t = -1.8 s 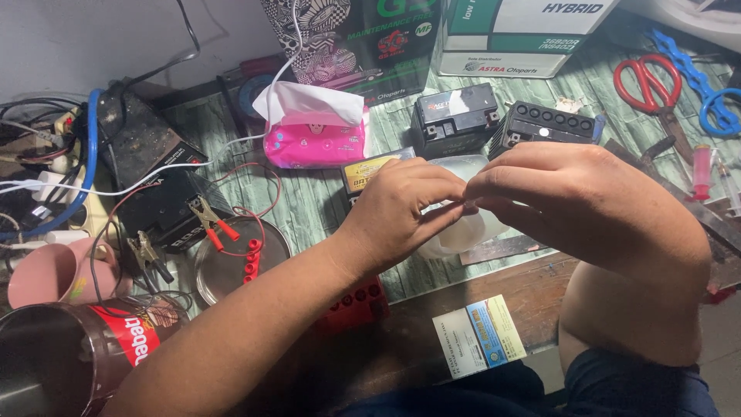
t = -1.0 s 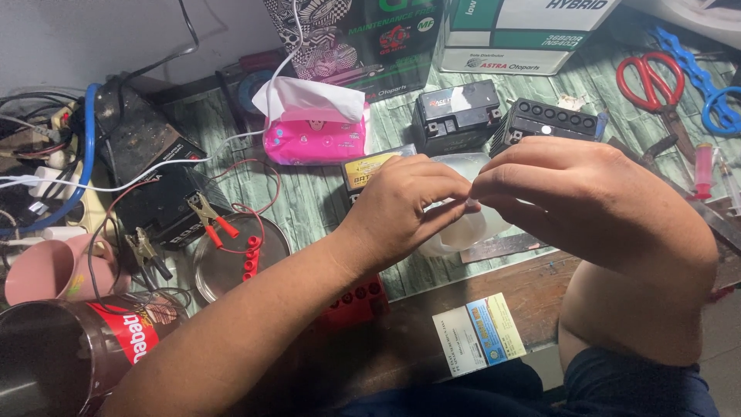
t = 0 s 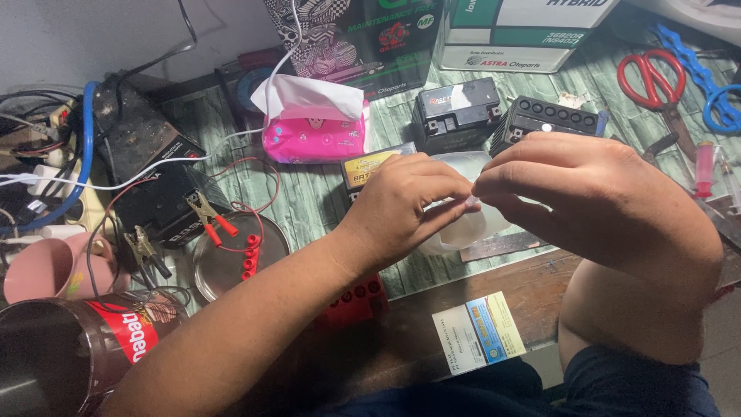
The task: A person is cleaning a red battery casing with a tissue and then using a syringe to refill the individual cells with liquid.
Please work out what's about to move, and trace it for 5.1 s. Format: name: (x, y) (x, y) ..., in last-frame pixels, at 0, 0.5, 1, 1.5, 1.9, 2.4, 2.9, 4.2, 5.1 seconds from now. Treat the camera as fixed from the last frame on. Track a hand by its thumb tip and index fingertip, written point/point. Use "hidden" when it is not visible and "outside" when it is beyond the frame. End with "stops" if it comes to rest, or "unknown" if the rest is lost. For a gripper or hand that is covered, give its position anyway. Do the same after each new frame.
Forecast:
right hand: (491, 200)/(487, 189) (492, 195)/(488, 189) (490, 198)/(488, 188) (490, 195)/(493, 188) (491, 195)/(494, 189) (493, 192)/(497, 187) (493, 190)/(503, 189) (488, 190)/(503, 185) (490, 180)/(503, 182)

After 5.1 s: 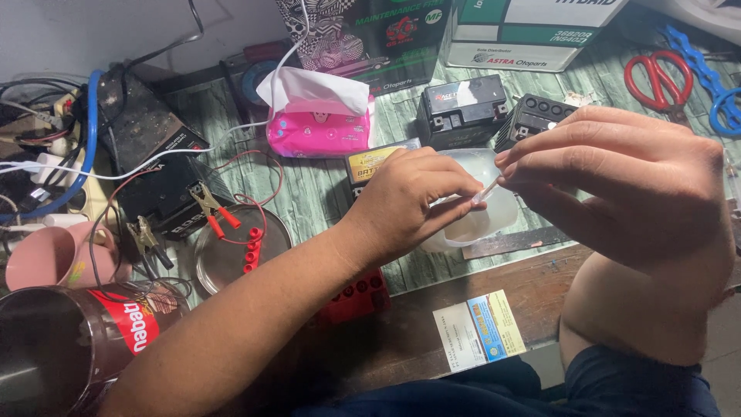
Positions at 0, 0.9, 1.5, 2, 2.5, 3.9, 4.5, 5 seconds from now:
small clear plastic syringe: (479, 197) (480, 198) (487, 189) (520, 213) (514, 316) (269, 307) stops
left hand: (484, 204)/(481, 199) (483, 205)/(480, 200) (481, 197)/(490, 187) (506, 227)/(504, 208) (401, 275)/(407, 334) (293, 316)/(267, 288) (282, 313)/(273, 290) (280, 310)/(279, 289)
right hand: (498, 174)/(511, 177) (504, 178)/(514, 181) (491, 206)/(493, 165) (510, 224)/(551, 159) (522, 290)/(533, 253) (285, 318)/(224, 296) (286, 315)/(237, 286) (283, 318)/(227, 284)

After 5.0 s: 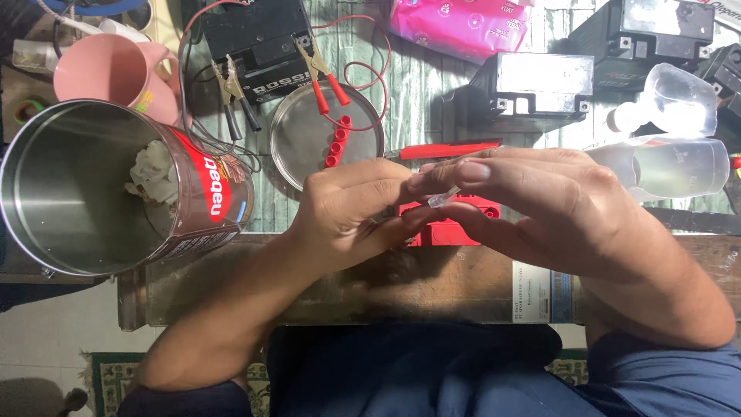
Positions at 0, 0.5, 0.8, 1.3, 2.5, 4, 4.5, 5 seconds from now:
left hand: (428, 215)/(433, 189) (414, 198)/(433, 197) (432, 214)/(410, 206) (425, 212)/(425, 201) (432, 195)/(427, 197) (441, 203)/(428, 202) (438, 201)/(422, 204) (434, 194)/(426, 201)
right hand: (439, 224)/(471, 157) (439, 221)/(453, 173) (444, 229)/(443, 179) (439, 219)/(449, 170) (440, 218)/(446, 165) (445, 221)/(433, 182) (445, 218)/(444, 188) (442, 213)/(442, 187)

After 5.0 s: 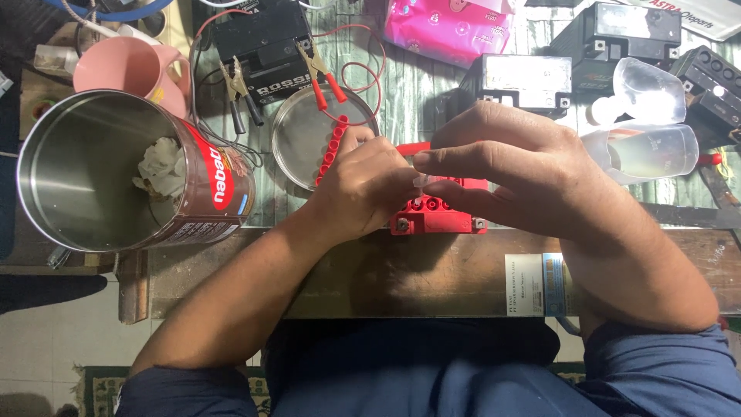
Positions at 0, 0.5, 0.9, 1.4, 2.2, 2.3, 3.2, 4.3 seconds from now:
right hand: (430, 187)/(429, 161) (426, 188)/(428, 165) (427, 190)/(426, 167) (428, 193)/(426, 170) (423, 194)/(421, 173) (424, 195)/(422, 175) (429, 191)/(419, 178) (423, 194)/(419, 186)

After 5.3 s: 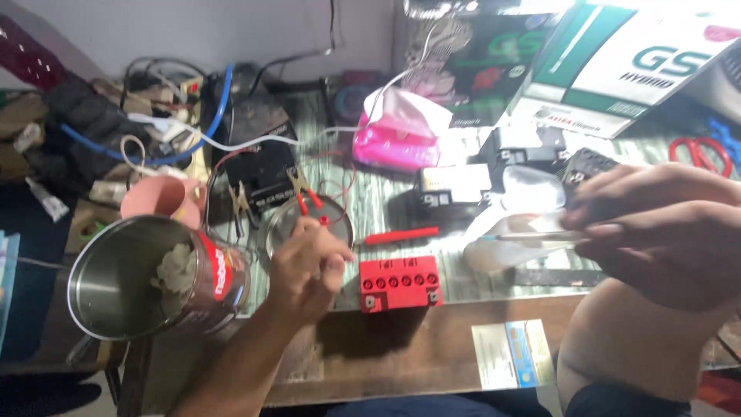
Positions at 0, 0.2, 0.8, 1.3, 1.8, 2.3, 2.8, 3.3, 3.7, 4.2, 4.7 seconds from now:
small clear plastic syringe: (538, 236) (593, 218) (589, 200) (562, 204) (554, 207) (549, 210) (550, 210) (551, 211) stops
left hand: (337, 259)/(351, 260) (414, 301)/(410, 304) (549, 208)/(569, 178) (578, 221)/(569, 179) (557, 222)/(562, 181) (553, 218)/(553, 185) (560, 219)/(551, 186) (546, 218)/(552, 184) (550, 224)/(556, 187) (546, 231)/(553, 192) (545, 229)/(548, 192)
right hand: (594, 253)/(604, 234) (647, 221)/(680, 220) (612, 194)/(619, 186) (584, 203)/(587, 201) (569, 223)/(570, 215) (553, 216)/(566, 210) (564, 214)/(566, 202) (570, 217)/(568, 203) (570, 221)/(563, 204) (572, 223)/(558, 194) (572, 217)/(561, 189)

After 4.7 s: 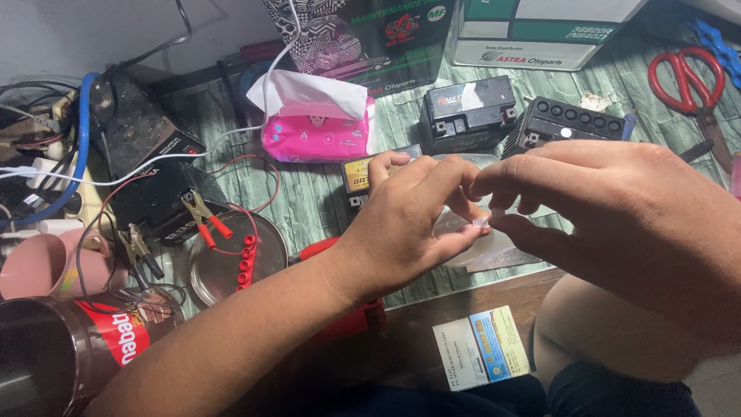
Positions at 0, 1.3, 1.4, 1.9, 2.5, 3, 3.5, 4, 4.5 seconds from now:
left hand: (481, 231)/(474, 190) (482, 229)/(478, 192) (483, 229)/(477, 192) (481, 226)/(480, 195) (481, 226)/(478, 201) stops
right hand: (501, 224)/(481, 193) (505, 208)/(482, 197) (507, 210)/(481, 197) (496, 218)/(483, 198) (505, 219)/(487, 195) (505, 219)/(489, 201) (505, 217)/(497, 203) stops

